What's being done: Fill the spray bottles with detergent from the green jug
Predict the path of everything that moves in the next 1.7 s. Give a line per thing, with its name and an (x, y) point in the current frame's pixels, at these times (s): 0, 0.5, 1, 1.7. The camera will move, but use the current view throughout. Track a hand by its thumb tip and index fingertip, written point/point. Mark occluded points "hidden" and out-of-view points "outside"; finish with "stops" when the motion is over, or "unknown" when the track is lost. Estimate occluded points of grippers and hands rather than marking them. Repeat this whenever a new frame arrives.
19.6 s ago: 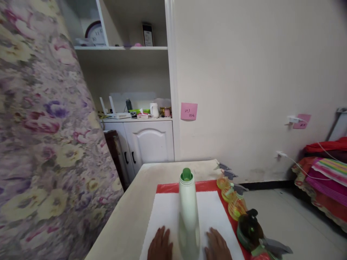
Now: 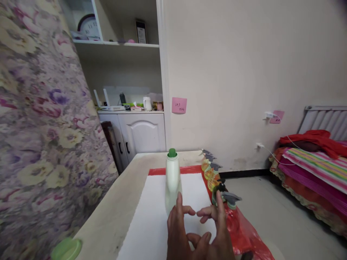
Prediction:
left hand: (198, 229)/(178, 197) (199, 221)/(180, 189) (197, 222)/(179, 189) (196, 219)/(178, 186)
right hand: (194, 222)/(220, 195) (200, 220)/(222, 188) (196, 221)/(222, 186) (197, 216)/(221, 184)

